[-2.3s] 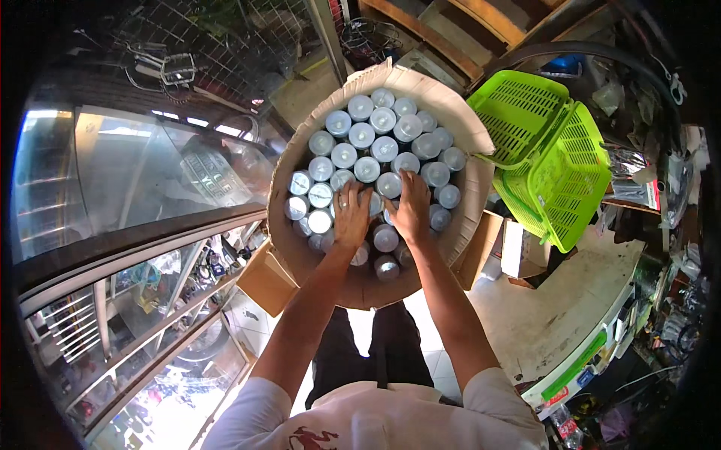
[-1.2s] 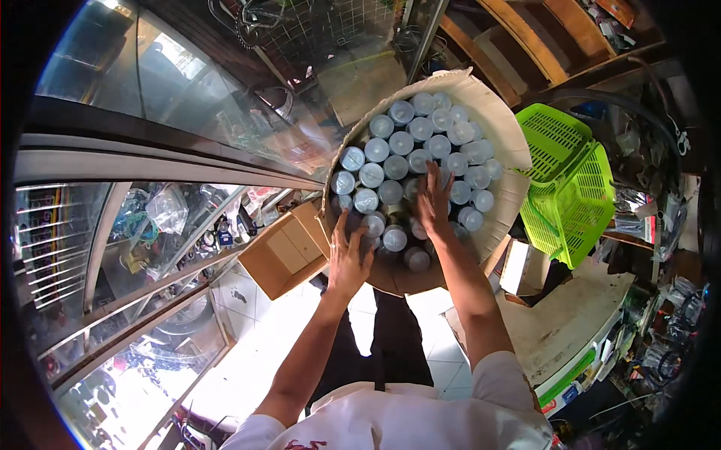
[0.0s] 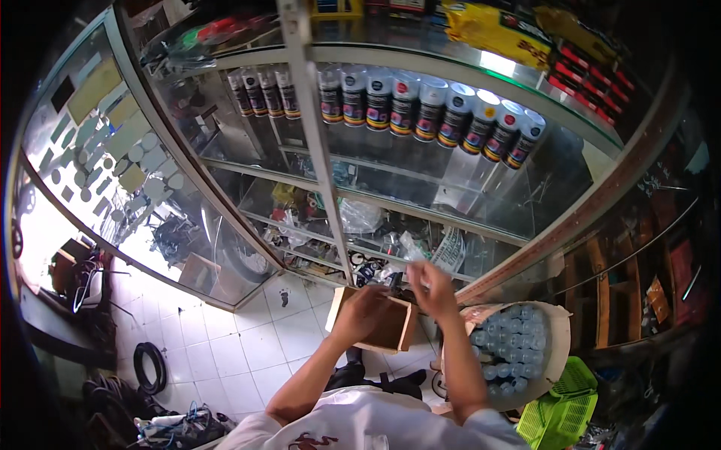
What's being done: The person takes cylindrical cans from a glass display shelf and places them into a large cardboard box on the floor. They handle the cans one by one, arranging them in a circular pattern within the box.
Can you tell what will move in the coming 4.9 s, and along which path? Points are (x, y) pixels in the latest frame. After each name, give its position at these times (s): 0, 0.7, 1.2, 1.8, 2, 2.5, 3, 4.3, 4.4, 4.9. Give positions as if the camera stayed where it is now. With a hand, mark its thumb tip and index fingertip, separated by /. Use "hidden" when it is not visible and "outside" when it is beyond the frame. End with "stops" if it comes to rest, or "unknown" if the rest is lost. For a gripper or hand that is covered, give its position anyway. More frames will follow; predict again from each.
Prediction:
spray can with clear cap: (403, 101) (404, 109) (513, 318) (515, 360) (515, 359) (492, 363) (480, 359) hidden hidden hidden
spray can with clear cap: (379, 99) (379, 99) (379, 99) (379, 99) (379, 99) (379, 99) (379, 99) (379, 99) (379, 99) (391, 137)
left hand: (387, 305)/(386, 290) (324, 282)/(325, 270) (398, 295)/(403, 286) (469, 352)/(472, 345) (475, 358)/(477, 351) (475, 361)/(477, 355) (470, 369)/(472, 361) (320, 271)/(322, 257) (291, 248)/(292, 234) (360, 91)/(352, 67)
right hand: (410, 271)/(413, 266) (393, 111)/(416, 101) (515, 328)/(544, 315) (510, 358)/(524, 359) (510, 358)/(525, 357) (480, 363)/(495, 360) (469, 359)/(479, 358) (375, 125)/(386, 108) (370, 92)/(384, 68) (383, 149)/(409, 116)

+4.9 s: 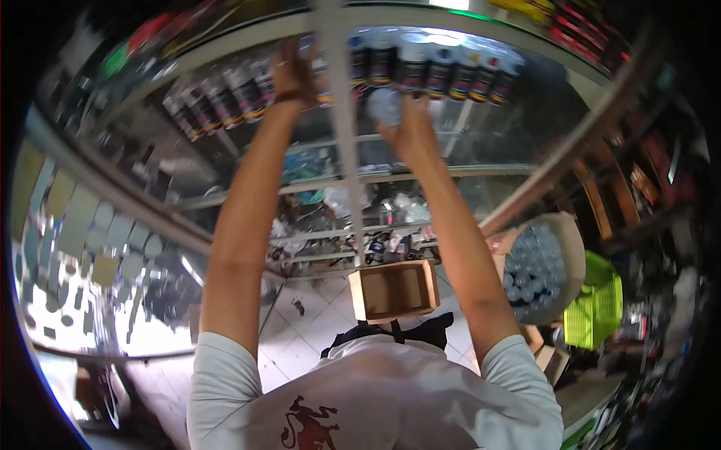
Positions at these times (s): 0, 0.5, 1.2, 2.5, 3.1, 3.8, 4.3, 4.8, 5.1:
spray can with clear cap: (384, 107) (517, 240) (552, 229) (556, 219) stops
spray can with clear cap: (315, 77) (307, 82) (302, 326) (543, 220) stops
spray can with clear cap: (268, 85) (268, 85) (268, 85) (268, 85) (268, 85) (268, 85) (297, 80) (339, 275) (484, 306)
spray can with clear cap: (246, 93) (246, 93) (246, 93) (246, 93) (246, 93) (246, 93) (246, 93) (258, 82) (257, 93)
left hand: (325, 69)/(308, 46) (309, 83)/(292, 61) (301, 322)/(264, 296) (542, 230)/(544, 207) (521, 261)/(522, 240) (291, 279)/(281, 262) (244, 227)/(231, 210) (263, 84)/(245, 69) (264, 99)/(249, 78)
right hand: (381, 122)/(401, 81) (518, 271)/(548, 239) (549, 229)/(563, 225) (531, 304)/(541, 297) (525, 269)/(528, 263) (265, 131)/(277, 102) (280, 89)/(303, 65) (353, 317)/(360, 262) (483, 325)/(508, 288)

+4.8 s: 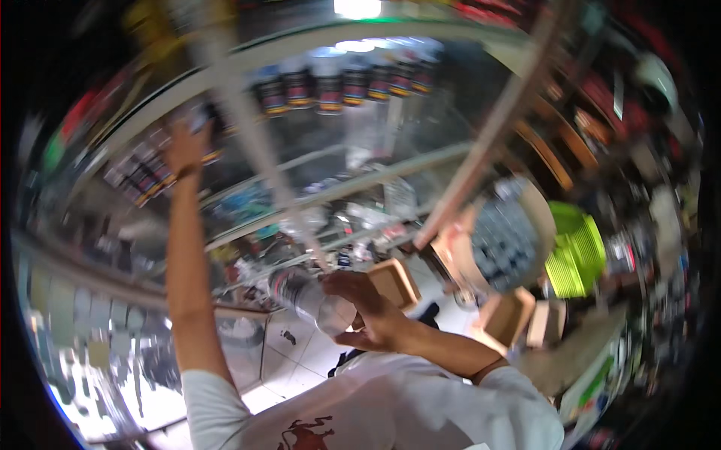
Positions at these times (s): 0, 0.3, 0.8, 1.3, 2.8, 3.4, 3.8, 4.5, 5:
spray can with clear cap: (312, 300) (471, 292) (510, 212) (500, 198) hidden hidden hidden hidden hidden
spray can with clear cap: (198, 126) (202, 137) (203, 279) (446, 286) (505, 203) hidden hidden hidden hidden
spray can with clear cap: (158, 163) (158, 163) (158, 163) (158, 163) (158, 163) (158, 163) (158, 163) (158, 163) (171, 189)
left hand: (203, 128)/(184, 115) (207, 143)/(188, 126) (192, 276)/(154, 276) (443, 307)/(426, 279) (487, 240)/(483, 219) (367, 308)/(356, 294) (296, 330)/(280, 320) (195, 313)/(178, 295) (162, 178)/(138, 158)
right hand: (336, 336)/(327, 286) (465, 313)/(481, 272) (502, 216)/(516, 205) (493, 206)/(501, 196) (490, 276)/(495, 265) (383, 299)/(380, 284) (324, 316)/(317, 300) (173, 139)/(173, 104) (188, 191)/(188, 153)

